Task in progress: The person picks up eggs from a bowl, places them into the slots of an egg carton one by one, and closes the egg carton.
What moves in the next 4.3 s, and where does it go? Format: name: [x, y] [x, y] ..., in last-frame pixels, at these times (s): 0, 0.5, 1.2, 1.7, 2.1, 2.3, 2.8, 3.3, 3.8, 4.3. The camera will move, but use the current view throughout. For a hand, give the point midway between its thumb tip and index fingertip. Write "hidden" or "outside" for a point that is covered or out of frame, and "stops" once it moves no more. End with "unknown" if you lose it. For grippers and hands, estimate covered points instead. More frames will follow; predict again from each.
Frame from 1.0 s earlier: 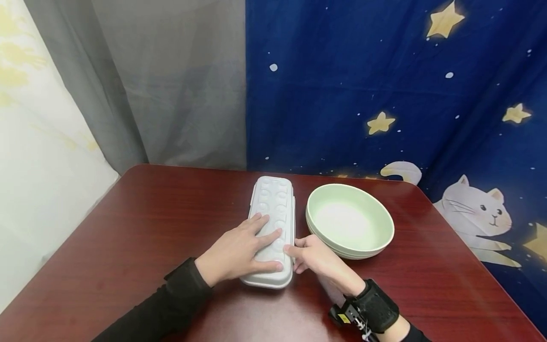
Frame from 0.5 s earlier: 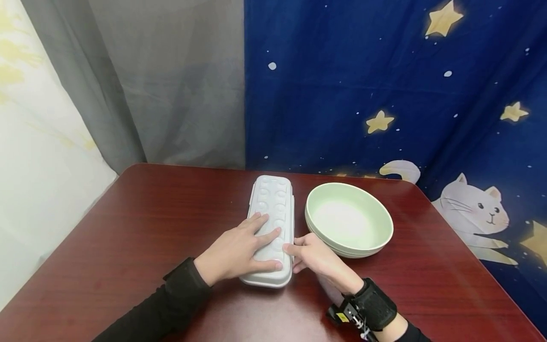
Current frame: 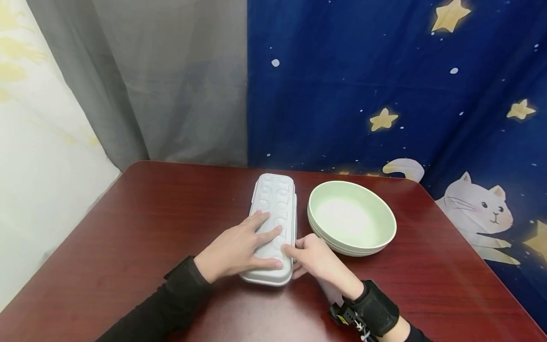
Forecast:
right hand: [286, 254] [283, 255] [284, 253] [285, 233] [284, 226] [286, 217] [284, 213] [284, 214] [282, 221] unknown

